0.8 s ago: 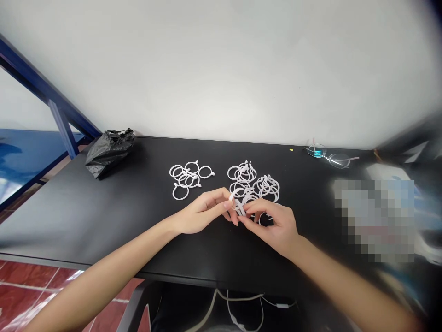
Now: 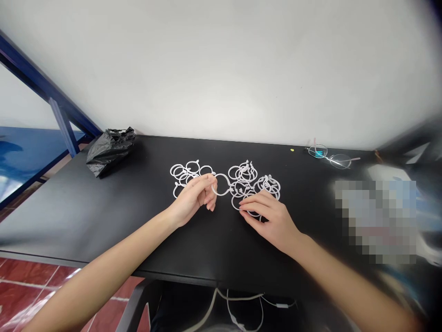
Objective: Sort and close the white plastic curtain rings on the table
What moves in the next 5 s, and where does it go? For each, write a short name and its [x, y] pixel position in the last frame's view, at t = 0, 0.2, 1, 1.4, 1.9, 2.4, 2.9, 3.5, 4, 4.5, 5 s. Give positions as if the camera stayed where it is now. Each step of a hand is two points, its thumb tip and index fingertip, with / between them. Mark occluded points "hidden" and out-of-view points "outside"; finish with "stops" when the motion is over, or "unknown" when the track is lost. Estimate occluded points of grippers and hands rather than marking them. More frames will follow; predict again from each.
white plastic curtain ring: [221, 184] [225, 190] [233, 202] [232, 203] [176, 170] [169, 177] stops
white plastic curtain ring: [239, 202] [229, 203] [229, 203] [229, 203] [229, 203] [229, 203] [225, 201] [233, 205] [231, 203] [212, 182] [186, 171]
left hand: [217, 177]/[211, 192] [221, 183]/[217, 197] [237, 217]/[240, 193] [237, 221]/[239, 197] [186, 175]/[178, 166] [187, 171]/[184, 159] [226, 211]/[227, 213] [225, 193]/[232, 190] [234, 217]/[239, 195] [216, 192]/[219, 176] [193, 175]/[190, 166]
right hand: [244, 209]/[239, 213] [248, 207]/[244, 194] [250, 208]/[243, 209] [249, 210]/[243, 203] [253, 207]/[251, 198] [253, 207]/[250, 198] [253, 205]/[249, 203] [250, 211]/[243, 207] [252, 211]/[242, 206] [255, 206]/[249, 191] [255, 204]/[246, 203]

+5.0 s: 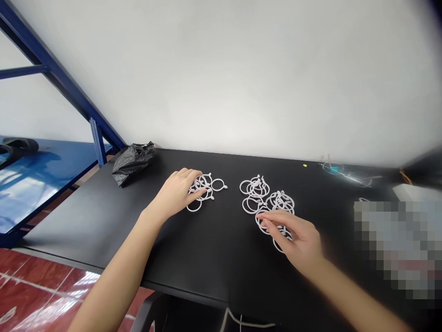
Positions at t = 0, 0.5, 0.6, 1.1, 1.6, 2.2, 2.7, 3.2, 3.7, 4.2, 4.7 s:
white plastic curtain ring: [250, 205] [250, 205] [250, 205] [242, 212] [233, 215] [244, 222] [244, 219] [236, 208] [246, 221] [244, 221] [228, 205]
white plastic curtain ring: hidden hidden hidden [252, 209] [239, 214] [250, 224] [257, 218] [252, 218] stops
left hand: [206, 188]/[203, 179] [229, 210]/[239, 196] [240, 223]/[251, 206] [242, 221]/[240, 224] [236, 210]/[232, 219] [244, 219]/[249, 232] [244, 213]/[237, 223] [233, 195]/[236, 210] [244, 209]/[252, 220] [251, 234]/[253, 214] [233, 210]/[237, 192]
right hand: [268, 222]/[259, 220] [269, 221]/[260, 221] [269, 221]/[260, 222] [268, 222]/[260, 223] [268, 222]/[260, 223] [258, 232]/[254, 225] [263, 222]/[262, 218] [257, 227]/[253, 232] [264, 226]/[256, 226] [263, 227]/[254, 223] [271, 221]/[261, 209]

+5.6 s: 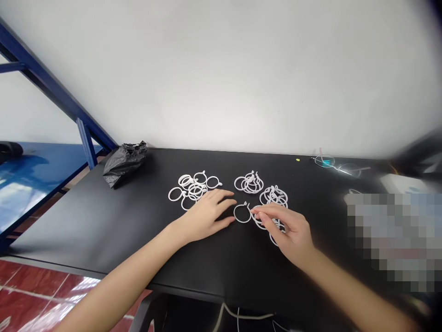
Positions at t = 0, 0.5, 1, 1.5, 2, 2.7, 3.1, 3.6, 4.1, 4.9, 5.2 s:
white plastic curtain ring: [242, 213] [247, 220] [240, 215] [247, 216] [247, 221] [239, 211] [239, 212] [209, 184] [209, 183] hidden hidden
white plastic curtain ring: hidden hidden hidden hidden hidden hidden hidden [260, 214] [260, 214] [253, 214] [245, 212]
white plastic curtain ring: hidden hidden hidden hidden hidden hidden hidden [264, 219] [264, 219] [256, 215] [254, 214]
left hand: [234, 218]/[237, 204] [242, 235]/[246, 226] [240, 226]/[237, 227] [241, 227]/[240, 223] [240, 230]/[242, 226] [245, 226]/[247, 204] [245, 227]/[248, 208] [213, 190]/[213, 175] [211, 191]/[209, 177] [241, 225]/[250, 213] [243, 223]/[243, 220]
right hand: [263, 215]/[254, 217] [262, 214]/[254, 214] [264, 213]/[256, 211] [257, 214]/[253, 209] [256, 215]/[252, 211] [259, 216]/[253, 214] [259, 216]/[253, 216] [266, 212]/[258, 210] [272, 206]/[265, 202] [254, 222]/[251, 223] [254, 223]/[249, 223]

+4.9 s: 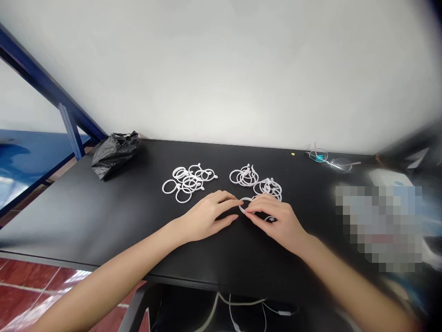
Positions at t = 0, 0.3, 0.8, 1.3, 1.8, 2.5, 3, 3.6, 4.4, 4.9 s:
white plastic curtain ring: [248, 206] [240, 204] [235, 206] [232, 209] [230, 204] [202, 181] hidden hidden hidden hidden
white plastic curtain ring: hidden hidden hidden [236, 176] [236, 176] [236, 176] [238, 177] [243, 198] [241, 204] [221, 193]
left hand: [236, 217]/[245, 205] [238, 214]/[238, 212] [240, 224]/[236, 212] [242, 221]/[239, 204] [236, 213]/[237, 196] [205, 185]/[208, 176] [239, 184]/[239, 177] [241, 210]/[240, 197] [243, 220]/[234, 200] [228, 200]/[226, 187]
right hand: [248, 213]/[246, 215] [249, 215]/[244, 214] [252, 211]/[252, 210] [252, 209]/[245, 207] [252, 209]/[250, 199] [259, 203]/[256, 199] [271, 192]/[270, 191] [265, 197]/[264, 192] [258, 210]/[255, 208] [265, 202]/[263, 195]

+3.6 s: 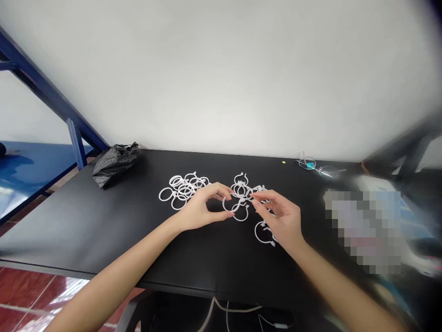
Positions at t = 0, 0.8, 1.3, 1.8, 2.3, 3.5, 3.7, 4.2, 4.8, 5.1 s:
white plastic curtain ring: [231, 202] [229, 208] [211, 198] [181, 185] hidden hidden hidden hidden hidden hidden
white plastic curtain ring: [240, 180] [240, 180] [240, 180] [240, 180] [240, 180] [242, 184] [241, 179] [235, 197] [232, 208] [229, 207]
left hand: [232, 215]/[231, 202] [232, 223]/[225, 205] [220, 205]/[218, 193] [190, 186]/[189, 179] [234, 187]/[239, 185] [236, 179]/[241, 178] [238, 173]/[242, 174] [236, 200]/[242, 199] [243, 223]/[238, 203] [242, 218]/[236, 205]
right hand: [254, 202]/[252, 197] [248, 214]/[244, 212] [254, 206]/[252, 200] [261, 200]/[254, 201] [264, 197]/[255, 199] [265, 196]/[256, 198] [265, 195]/[256, 197] [247, 211]/[244, 202] [247, 218]/[241, 211] [249, 217]/[241, 210]

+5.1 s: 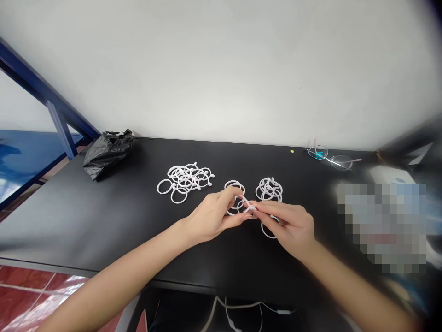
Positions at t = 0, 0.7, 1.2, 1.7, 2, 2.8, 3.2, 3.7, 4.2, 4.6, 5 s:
white plastic curtain ring: [238, 205] [237, 198] [191, 171] hidden hidden hidden hidden hidden hidden hidden hidden
white plastic curtain ring: [233, 188] [233, 188] [233, 188] [233, 188] [233, 188] [240, 192] [238, 186] [235, 189] [239, 198] [233, 212] [233, 213]
white plastic curtain ring: hidden hidden [238, 191] [238, 191] [238, 191] [245, 203] [247, 201] [243, 223] stops
left hand: [251, 215]/[242, 200] [248, 210]/[248, 189] [203, 175]/[193, 167] [224, 188]/[229, 183] [230, 197]/[233, 195] [240, 204]/[239, 191] [238, 198]/[234, 188] [237, 197]/[237, 177] [243, 205]/[242, 188] [251, 216]/[243, 207] [251, 217]/[243, 207]
right hand: [257, 214]/[250, 207] [258, 208]/[249, 200] [262, 202]/[255, 197] [262, 201]/[254, 197] [261, 201]/[254, 198] [264, 198]/[258, 192] [256, 202]/[252, 192] [247, 217]/[234, 215] [257, 208]/[251, 205] [250, 214]/[242, 210] [253, 215]/[242, 210]

